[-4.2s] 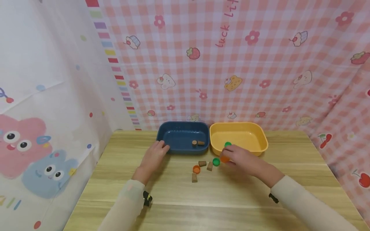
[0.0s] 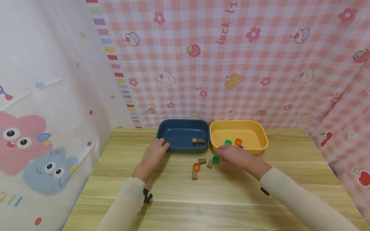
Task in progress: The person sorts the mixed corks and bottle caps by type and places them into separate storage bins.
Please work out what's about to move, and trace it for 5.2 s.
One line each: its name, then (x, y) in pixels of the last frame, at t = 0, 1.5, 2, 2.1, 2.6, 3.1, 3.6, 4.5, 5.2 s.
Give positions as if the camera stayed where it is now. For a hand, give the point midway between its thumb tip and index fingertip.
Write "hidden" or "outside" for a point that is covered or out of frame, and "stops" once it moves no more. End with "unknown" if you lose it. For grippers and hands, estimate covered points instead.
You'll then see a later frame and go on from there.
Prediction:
green bottle cap: (216, 160) (215, 161) (215, 164) (215, 163) (218, 154) (222, 144) (222, 140) (219, 146) (219, 146)
right hand: (215, 158) (212, 160) (211, 162) (211, 162) (215, 154) (218, 145) (218, 140) stops

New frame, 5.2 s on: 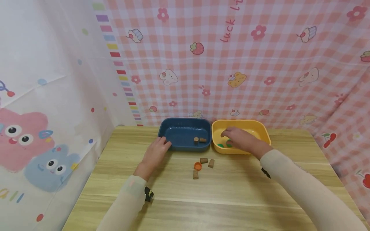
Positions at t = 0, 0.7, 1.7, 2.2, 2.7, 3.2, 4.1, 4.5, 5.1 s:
brown cork: (212, 164) (212, 164) (212, 164) (211, 164) (211, 164) (212, 161) (206, 143) (204, 137) hidden
right hand: (221, 140) (216, 151) (210, 163) (208, 164) (208, 163) (209, 160) (203, 142) (201, 138) (202, 139)

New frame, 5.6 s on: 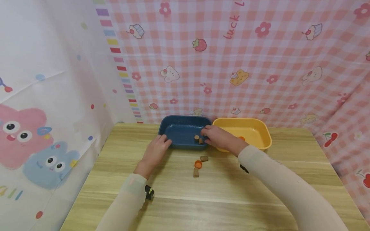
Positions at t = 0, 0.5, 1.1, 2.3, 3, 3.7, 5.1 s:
brown cork: (204, 158) (204, 158) (204, 158) (202, 158) (205, 157) hidden (188, 143)
right hand: (201, 138) (201, 146) (201, 155) (199, 159) (202, 156) (201, 142) (198, 136)

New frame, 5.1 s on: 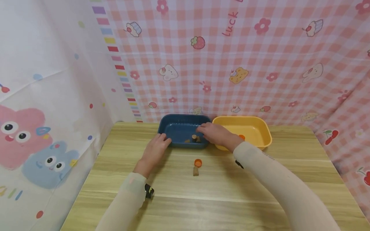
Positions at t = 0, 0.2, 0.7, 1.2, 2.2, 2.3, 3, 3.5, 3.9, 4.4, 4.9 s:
orange bottle cap: (198, 163) (198, 163) (198, 163) (198, 163) (198, 163) (198, 163) (198, 163) (198, 164) (200, 161) (207, 154) (215, 147)
right hand: (198, 134) (197, 135) (200, 140) (200, 150) (195, 161) (195, 161) (194, 162) (195, 162) (197, 160) (204, 154) (212, 149)

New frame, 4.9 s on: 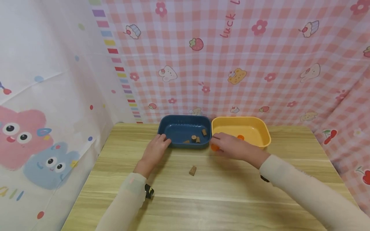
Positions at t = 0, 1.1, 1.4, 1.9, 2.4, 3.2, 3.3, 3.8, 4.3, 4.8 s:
orange bottle cap: (214, 147) (229, 135) (228, 135) (226, 134) stops
right hand: (211, 149) (224, 137) (224, 136) (221, 135) (219, 134) (207, 145) (205, 148) (193, 165) (189, 170) (190, 171)

